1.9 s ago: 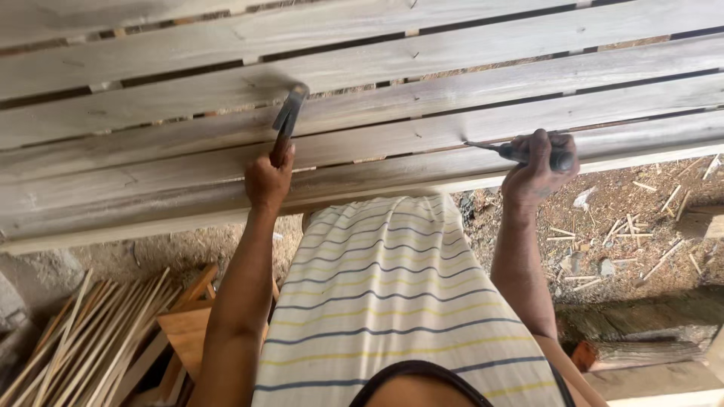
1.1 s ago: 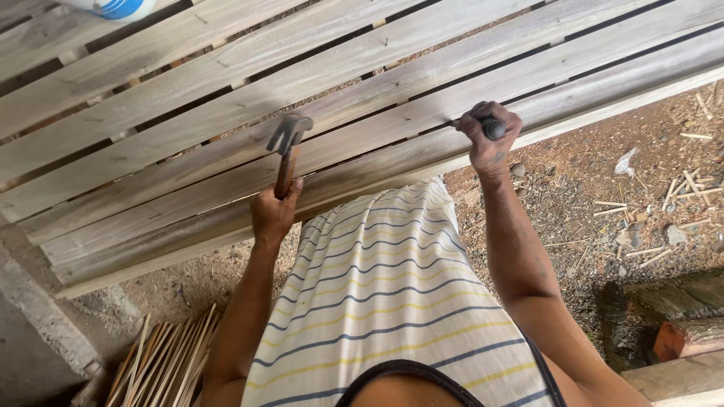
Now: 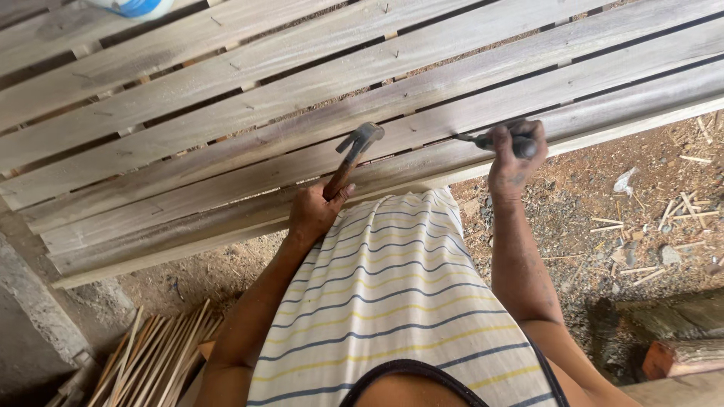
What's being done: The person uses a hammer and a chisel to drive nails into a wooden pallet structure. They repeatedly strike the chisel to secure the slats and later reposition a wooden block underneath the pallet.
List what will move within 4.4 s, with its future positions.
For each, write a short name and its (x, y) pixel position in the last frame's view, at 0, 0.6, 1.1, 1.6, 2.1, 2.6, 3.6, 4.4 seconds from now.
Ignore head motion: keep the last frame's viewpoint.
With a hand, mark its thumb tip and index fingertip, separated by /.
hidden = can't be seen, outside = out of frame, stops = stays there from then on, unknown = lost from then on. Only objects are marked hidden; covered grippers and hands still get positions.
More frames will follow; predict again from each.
claw hammer with wooden handle: (348, 162) (354, 164) (368, 158) (394, 142) (366, 186) (392, 144) (191, 203) (207, 201)
chisel with dark green handle: (494, 142) (510, 137) (498, 138) (499, 136) (502, 135) (502, 132) (357, 191) (350, 179)
left hand: (354, 188)/(338, 194) (359, 190)/(338, 202) (369, 187)/(349, 192) (389, 170)/(371, 171) (385, 177)/(369, 179) (387, 171)/(363, 175) (201, 225)/(197, 238) (207, 227)/(201, 234)
right hand: (503, 126)/(513, 131) (534, 111)/(524, 124) (498, 132)/(496, 140) (498, 129)/(497, 140) (498, 124)/(496, 129) (501, 122)/(497, 129) (372, 182)/(370, 196) (363, 160)/(352, 170)

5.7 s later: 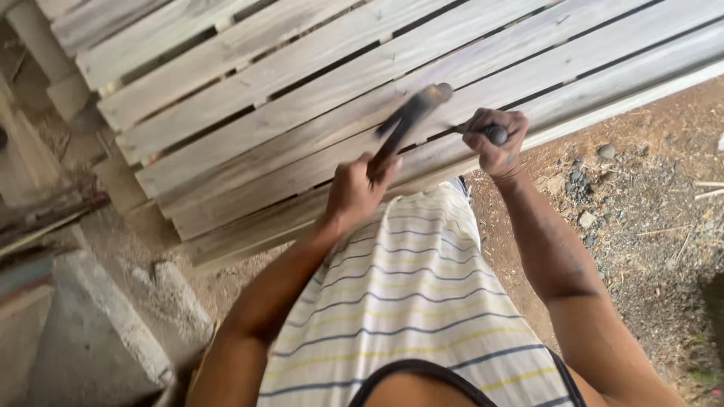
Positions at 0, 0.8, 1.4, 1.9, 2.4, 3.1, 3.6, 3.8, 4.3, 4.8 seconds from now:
claw hammer with wooden handle: (399, 132) (347, 149) (237, 203) (242, 218) (238, 212) (267, 227) (286, 194) (261, 245) (290, 195) (205, 208)
chisel with dark green handle: (478, 132) (496, 145) (377, 189) (360, 190) (354, 187) (328, 196) (336, 190) (339, 189) (341, 191) (298, 228)
left hand: (394, 167)/(378, 169) (353, 173)/(340, 186) (248, 228)/(245, 237) (247, 245)/(241, 255) (240, 239)/(236, 240) (250, 241)/(249, 237) (281, 223)/(271, 222) (263, 231)/(262, 226) (283, 224)/(271, 230) (202, 231)/(202, 236)
right hand: (472, 129)/(476, 137) (505, 137)/(500, 148) (394, 174)/(394, 184) (371, 173)/(372, 184) (362, 170)/(361, 181) (312, 200)/(331, 199) (329, 191)/(335, 194) (330, 188)/(338, 193) (334, 190)/(339, 196) (316, 218)/(314, 230)

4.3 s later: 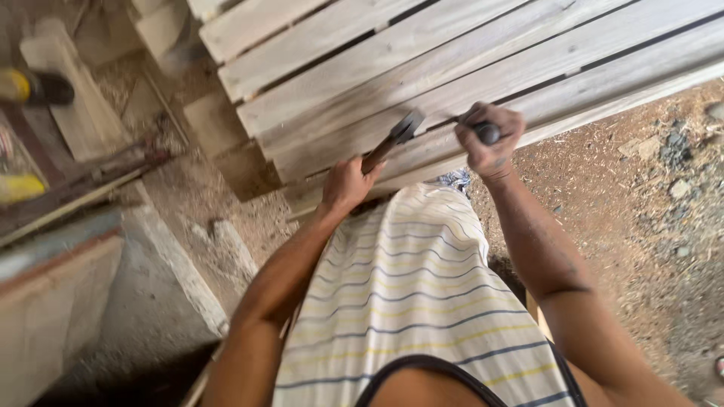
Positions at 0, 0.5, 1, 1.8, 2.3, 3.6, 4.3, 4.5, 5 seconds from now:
claw hammer with wooden handle: (390, 141) (304, 151) (248, 190) (272, 194) (275, 203) (303, 167) (454, 106) (498, 93) (586, 52)
chisel with dark green handle: (474, 128) (428, 168) (362, 187) (328, 189) (332, 188) (464, 202) (651, 194) (723, 169) outside
left hand: (383, 173)/(366, 180) (301, 176)/(298, 182) (256, 216)/(253, 226) (268, 219)/(261, 221) (266, 225)/(265, 221) (300, 195)/(293, 195) (450, 134)/(422, 140) (486, 111)/(452, 112) (587, 71)/(548, 88)
right hand: (465, 128)/(470, 134) (454, 156)/(453, 168) (371, 174)/(371, 182) (322, 184)/(328, 190) (325, 185)/(328, 190) (466, 197)/(466, 204) (677, 191)/(668, 192) outside outside

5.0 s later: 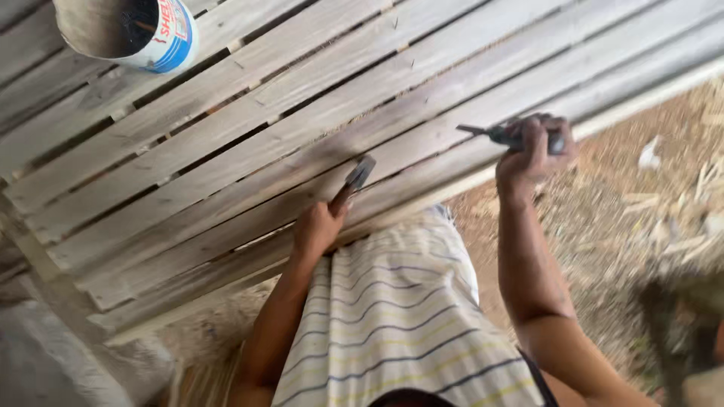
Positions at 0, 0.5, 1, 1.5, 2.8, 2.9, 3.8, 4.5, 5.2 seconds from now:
claw hammer with wooden handle: (350, 187) (358, 194) (357, 189) (396, 152) (425, 116) (412, 155) (391, 146) (370, 164) (377, 146)
chisel with dark green handle: (512, 136) (528, 78) (491, 101) (487, 105) (492, 101) (501, 100) (570, 79) (506, 50) (484, 71)
left hand: (348, 204)/(330, 213) (367, 211)/(356, 232) (370, 205)/(357, 233) (408, 177)/(392, 197) (427, 142)/(416, 135) (426, 141)/(412, 150) (391, 170)/(374, 176) (374, 182)/(364, 198) (386, 167)/(374, 184)
right hand: (533, 128)/(534, 141) (556, 41)/(548, 61) (485, 95)/(488, 105) (476, 115)/(487, 117) (482, 104)/(487, 112) (491, 97)/(493, 104) (601, 72)/(584, 76) (531, 13)/(521, 34) (466, 77)/(484, 85)

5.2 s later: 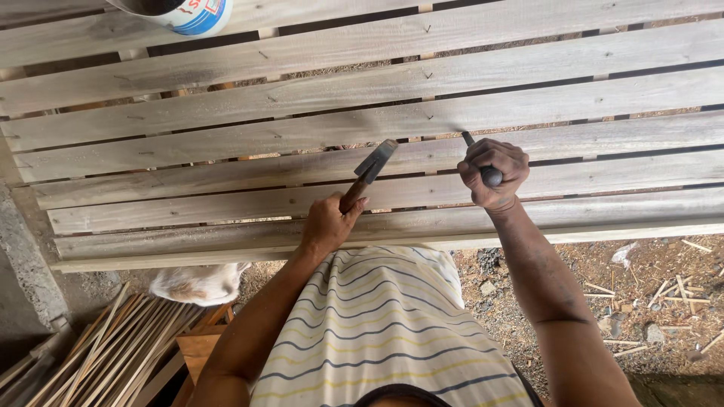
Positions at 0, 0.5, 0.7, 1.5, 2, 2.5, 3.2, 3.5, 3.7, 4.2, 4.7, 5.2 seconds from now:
claw hammer with wooden handle: (365, 177) (372, 174) (367, 168) (402, 143) (427, 138) (407, 140) (403, 148) (384, 162) (384, 162) (377, 143) (406, 91) (443, 90)
chisel with dark green handle: (480, 159) (470, 164) (472, 165) (464, 172) (467, 170) (471, 162) (519, 111) (511, 103) (494, 97) (479, 108) (475, 111) (482, 119)
left hand: (366, 201)/(351, 211) (351, 191)/(337, 186) (354, 188)/(336, 188) (397, 180)/(384, 191) (409, 175)/(401, 167) (404, 170)/(392, 171) (393, 174)/(376, 176) (376, 180)/(362, 189) (377, 181)/(360, 192) (378, 167)/(361, 181) (400, 133)/(382, 148) (412, 127)/(404, 124)
right hand: (462, 159)/(476, 171) (449, 171)/(464, 181) (450, 174)/(465, 184) (437, 185)/(456, 193) (442, 182)/(456, 190) (459, 165)/(464, 175) (548, 96)/(539, 117) (530, 83)/(521, 106) (489, 83)/(490, 101) (460, 112)/(474, 122) (453, 116)/(466, 119) (463, 119)/(475, 128)

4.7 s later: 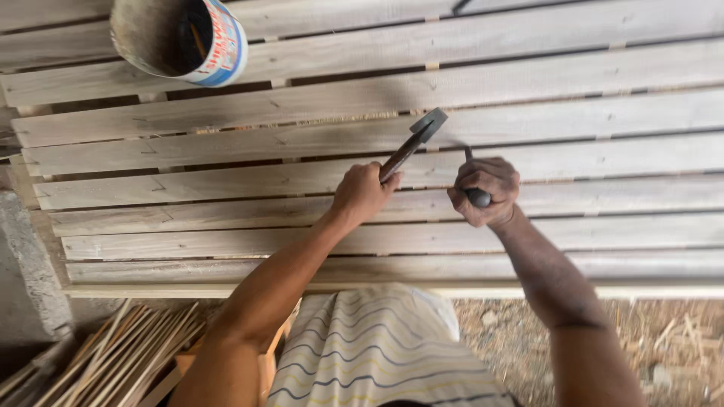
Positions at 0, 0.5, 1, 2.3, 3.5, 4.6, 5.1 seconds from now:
claw hammer with wooden handle: (409, 146) (445, 153) (409, 167) (406, 97) (407, 116) (429, 119) (361, 187)
chisel with dark green handle: (474, 177) (481, 184) (568, 166) (465, 131) (456, 144) (538, 192) (527, 223)
left hand: (402, 185)/(384, 198) (413, 187)/(405, 181) (407, 189)/(398, 186) (400, 139)/(384, 151) (404, 159)/(385, 164) (414, 156)/(392, 163) (360, 214)/(343, 222)
right hand: (452, 181)/(466, 185) (462, 182)/(474, 192) (610, 167)/(604, 184) (440, 140)/(458, 143) (431, 159)/(445, 162) (562, 190)/(560, 196) (545, 205)/(541, 211)

